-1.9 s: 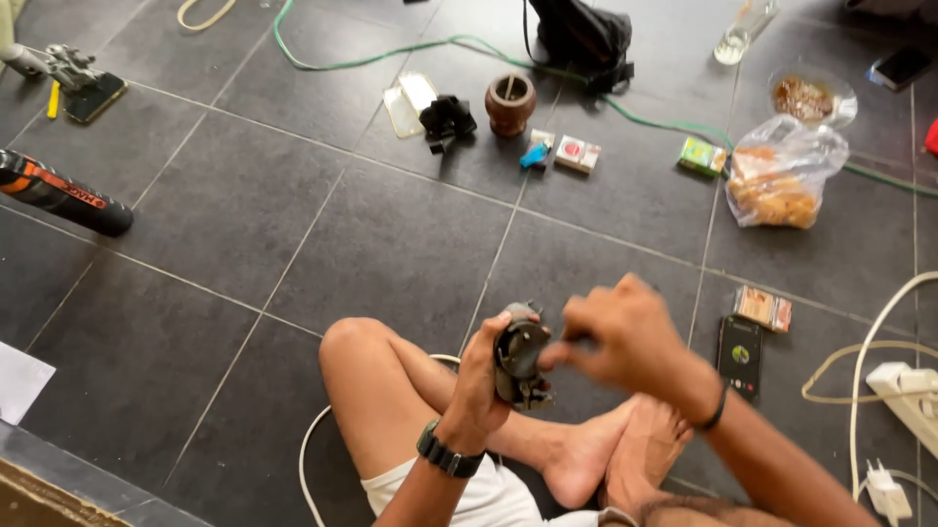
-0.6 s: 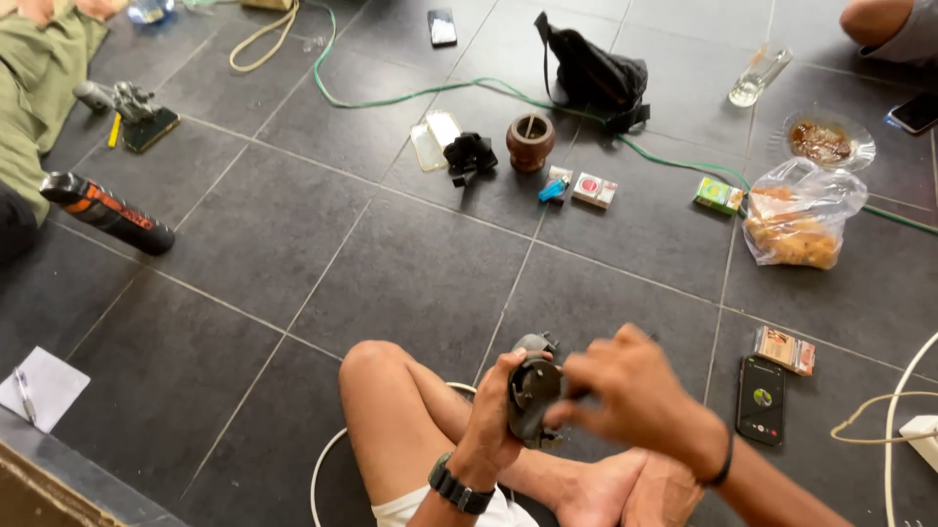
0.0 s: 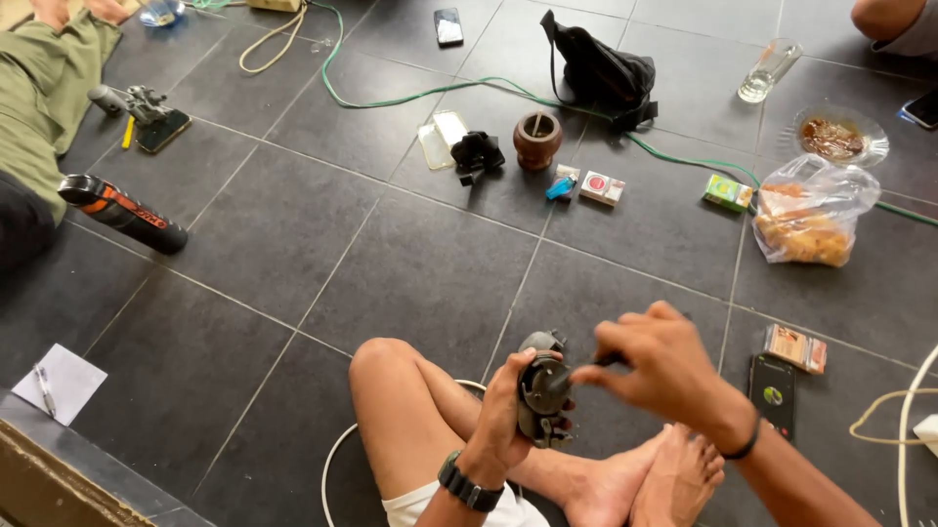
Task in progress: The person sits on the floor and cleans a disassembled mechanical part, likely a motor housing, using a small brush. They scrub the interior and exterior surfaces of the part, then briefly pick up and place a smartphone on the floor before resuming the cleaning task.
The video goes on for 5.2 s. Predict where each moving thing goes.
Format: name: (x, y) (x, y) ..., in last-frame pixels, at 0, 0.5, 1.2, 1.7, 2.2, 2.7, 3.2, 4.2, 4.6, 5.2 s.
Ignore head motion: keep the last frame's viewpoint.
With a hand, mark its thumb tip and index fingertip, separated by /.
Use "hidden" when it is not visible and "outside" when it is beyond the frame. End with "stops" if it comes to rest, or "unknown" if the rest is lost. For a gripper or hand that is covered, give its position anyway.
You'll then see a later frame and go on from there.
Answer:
round grey metal housing part: (545, 398) (544, 397) (543, 393) (552, 396) (556, 397) (565, 396) (564, 401) (560, 408) (534, 400) (540, 402)
small black brush: (607, 360) (612, 353) (608, 350) (620, 356) (627, 364) (630, 375) (614, 402) (627, 394) (866, 439) (820, 444)
left hand: (535, 349)/(562, 356) (532, 350)/(560, 358) (529, 344)/(560, 350) (541, 347)/(569, 355) (546, 350)/(574, 357) (555, 347)/(583, 353) (553, 352)/(576, 358) (550, 357)/(575, 363) (516, 352)/(546, 362) (526, 354)/(556, 365)
right hand: (571, 382)/(609, 363) (577, 374)/(618, 357) (573, 370)/(612, 353) (586, 375)/(627, 360) (586, 383)/(626, 365) (587, 393)/(626, 374) (571, 424)/(611, 398) (586, 412)/(623, 395) (824, 434)/(854, 442) (785, 437)/(814, 452)

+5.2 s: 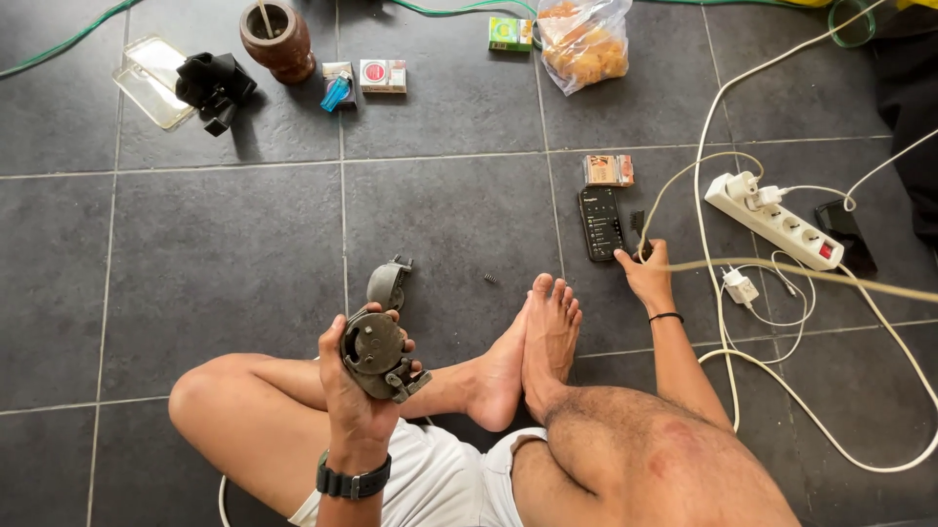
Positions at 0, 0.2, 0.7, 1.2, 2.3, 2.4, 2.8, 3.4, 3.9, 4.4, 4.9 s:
round grey metal housing part: (378, 356) (379, 358) (382, 358) (381, 360) (401, 337) (409, 335) (405, 337) (398, 335) (324, 372) (289, 404) (293, 418)
small black brush: (642, 242) (642, 242) (642, 241) (650, 235) (434, 334) (451, 271) (455, 304) (423, 322) (343, 351) (277, 351) (274, 338)
left hand: (339, 317)/(379, 310) (341, 321)/(379, 312) (344, 321)/(382, 312) (343, 323)/(382, 314) (364, 294)/(396, 288) (373, 296)/(408, 290) (372, 296)/(403, 288) (362, 295)/(392, 285) (272, 339)/(316, 318) (228, 378)/(265, 349) (223, 400)/(267, 365)
right hand: (617, 249)/(641, 250) (617, 250)/(641, 251) (619, 247)/(640, 251) (629, 230)/(643, 245) (406, 362)/(439, 333) (423, 287)/(465, 276) (422, 330)/(456, 310) (392, 356)/(430, 320) (324, 400)/(342, 354) (254, 410)/(280, 367) (269, 382)/(296, 337)

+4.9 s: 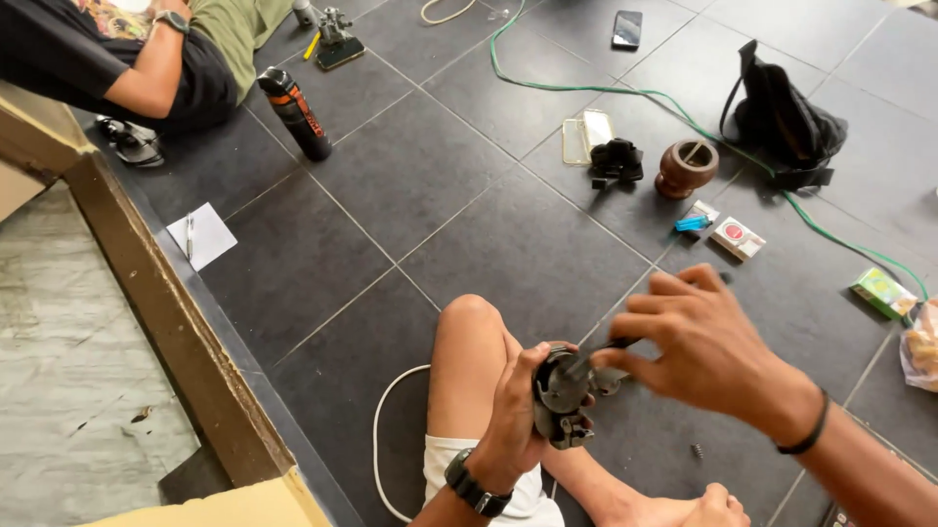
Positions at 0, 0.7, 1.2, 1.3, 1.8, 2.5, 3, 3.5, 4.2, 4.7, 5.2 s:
round grey metal housing part: (563, 395) (619, 418) (649, 419) (650, 417) (649, 418) (641, 426) (609, 418) (572, 410) (561, 405) (570, 411) (567, 413)
small black brush: (621, 343) (714, 375) (766, 406) (709, 447) (707, 453) (696, 439) (660, 418) (658, 369) (643, 359) (636, 385) (607, 409)
left hand: (546, 344)/(575, 349) (610, 363)/(639, 370) (641, 363)/(674, 376) (643, 363)/(673, 375) (642, 363)/(673, 378) (634, 369)/(665, 387) (602, 359)/(637, 372) (562, 353)/(594, 364) (549, 350)/(580, 360) (560, 357)/(591, 368) (552, 355)/(583, 363)
right hand: (595, 363)/(628, 355) (671, 390)/(714, 382) (714, 406)/(767, 412) (662, 446)/(712, 451) (657, 449)/(708, 449) (654, 441)/(702, 441) (624, 425)/(656, 421) (613, 385)/(655, 374) (603, 373)/(643, 368) (600, 396)/(628, 386) (574, 429)/(597, 412)

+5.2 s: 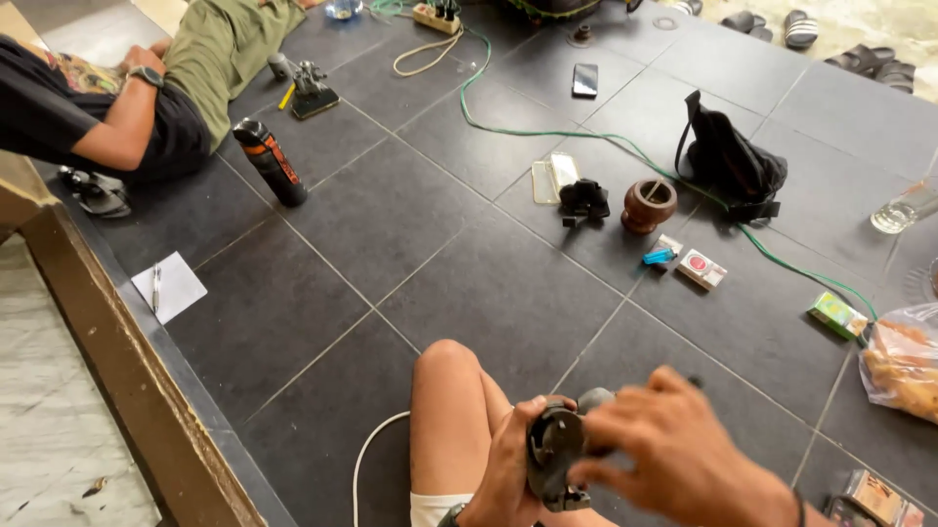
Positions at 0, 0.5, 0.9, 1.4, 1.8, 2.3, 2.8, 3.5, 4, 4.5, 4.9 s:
round grey metal housing part: (557, 457) (559, 454) (563, 454) (567, 459) (576, 459) (585, 462) (595, 466) (626, 464) (650, 469) stops
small black brush: (596, 449) (596, 459) (620, 432) (606, 463) (638, 427) (633, 460) (640, 464) (676, 479) (728, 479) (749, 457) (712, 481)
left hand: (539, 397)/(569, 404) (542, 396)/(577, 405) (544, 397)/(577, 405) (554, 399)/(585, 409) (562, 398)/(595, 409) (569, 401)/(600, 410) (587, 409)/(612, 420) (620, 413)/(646, 425) (644, 415)/(671, 427) (641, 414)/(666, 426) (649, 420)/(673, 431)
right hand: (565, 473)/(587, 454) (562, 481)/(588, 459) (584, 455)/(603, 435) (574, 485)/(595, 460) (604, 440)/(637, 430) (601, 479)/(616, 456) (608, 487)/(630, 467) (636, 494)/(659, 473) (687, 483)/(717, 472) (707, 452)/(744, 455) (664, 481)/(698, 474)

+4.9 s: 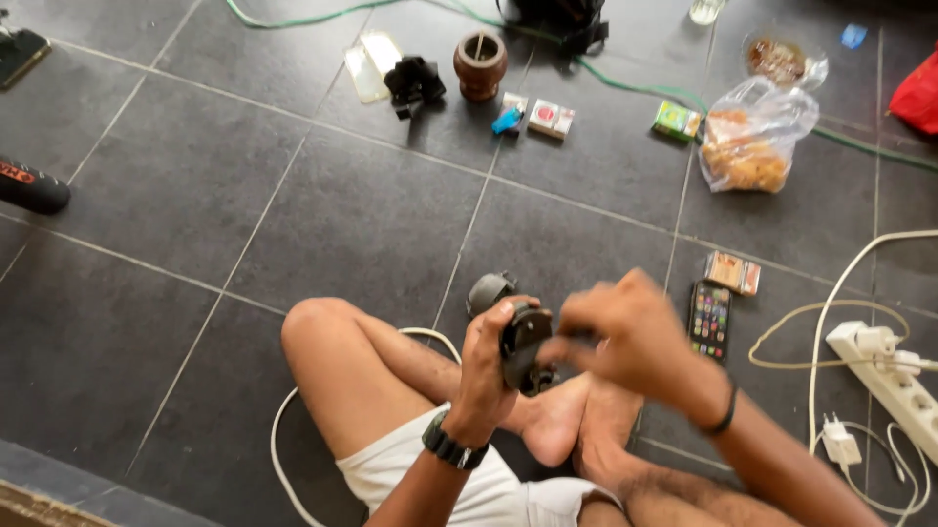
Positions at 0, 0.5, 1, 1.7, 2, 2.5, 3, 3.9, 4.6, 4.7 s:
round grey metal housing part: (526, 348) (527, 347) (527, 346) (520, 337) (518, 335) (513, 343) (509, 344) (502, 325) (501, 292) (513, 290)
small black brush: (579, 337) (596, 298) (596, 306) (571, 349) (566, 345) (586, 313) (587, 305) (581, 316) (580, 335) (590, 334)
left hand: (512, 304)/(539, 303) (508, 303)/(536, 301) (508, 300)/(537, 301) (499, 293)/(525, 292) (497, 293)/(529, 293) (489, 298)/(520, 295) (486, 299)/(518, 296) (478, 281)/(506, 280) (457, 257)/(495, 250) (474, 259)/(515, 252)
right hand: (540, 354)/(567, 335) (558, 312)/(589, 301) (551, 323)/(580, 309) (528, 366)/(559, 341) (528, 358)/(558, 341) (542, 332)/(577, 319) (551, 322)/(590, 310) (547, 336)/(577, 314) (543, 330)/(544, 302) (550, 316)/(550, 307)

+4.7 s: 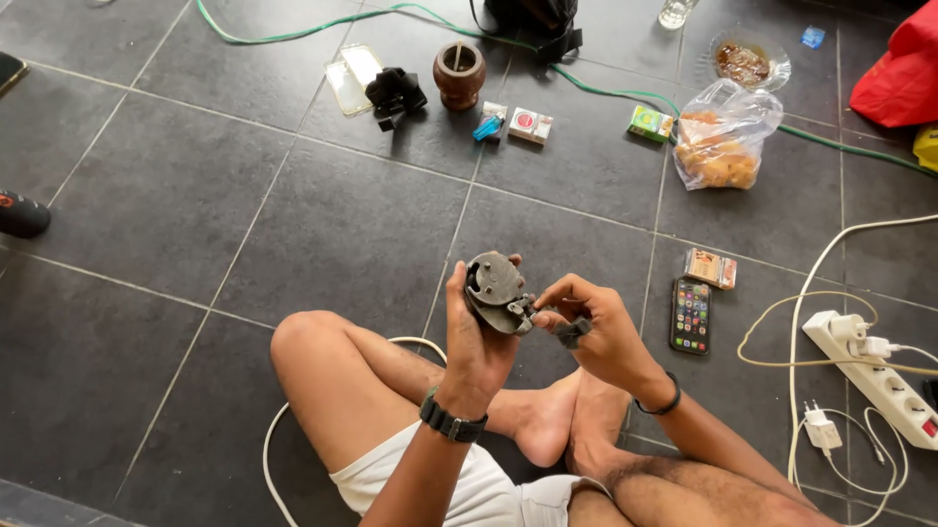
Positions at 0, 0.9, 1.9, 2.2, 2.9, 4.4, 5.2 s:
round grey metal housing part: (498, 291) (516, 300) (514, 286) (499, 280) (512, 264) (509, 290) (494, 307)
small black brush: (575, 329) (606, 296) (573, 301) (574, 303) (563, 276) (545, 289) (517, 336)
left hand: (459, 263)/(499, 254) (480, 274)/(510, 279) (477, 257)/(513, 254) (457, 254)/(493, 247) (476, 230)/(512, 233) (474, 255)/(513, 257) (477, 284)/(504, 292)
right hand: (535, 314)/(535, 306) (610, 307)/(587, 297) (573, 310)/(581, 311) (584, 314)/(593, 318) (569, 294)/(581, 280) (554, 302)/(591, 312) (516, 332)/(530, 342)

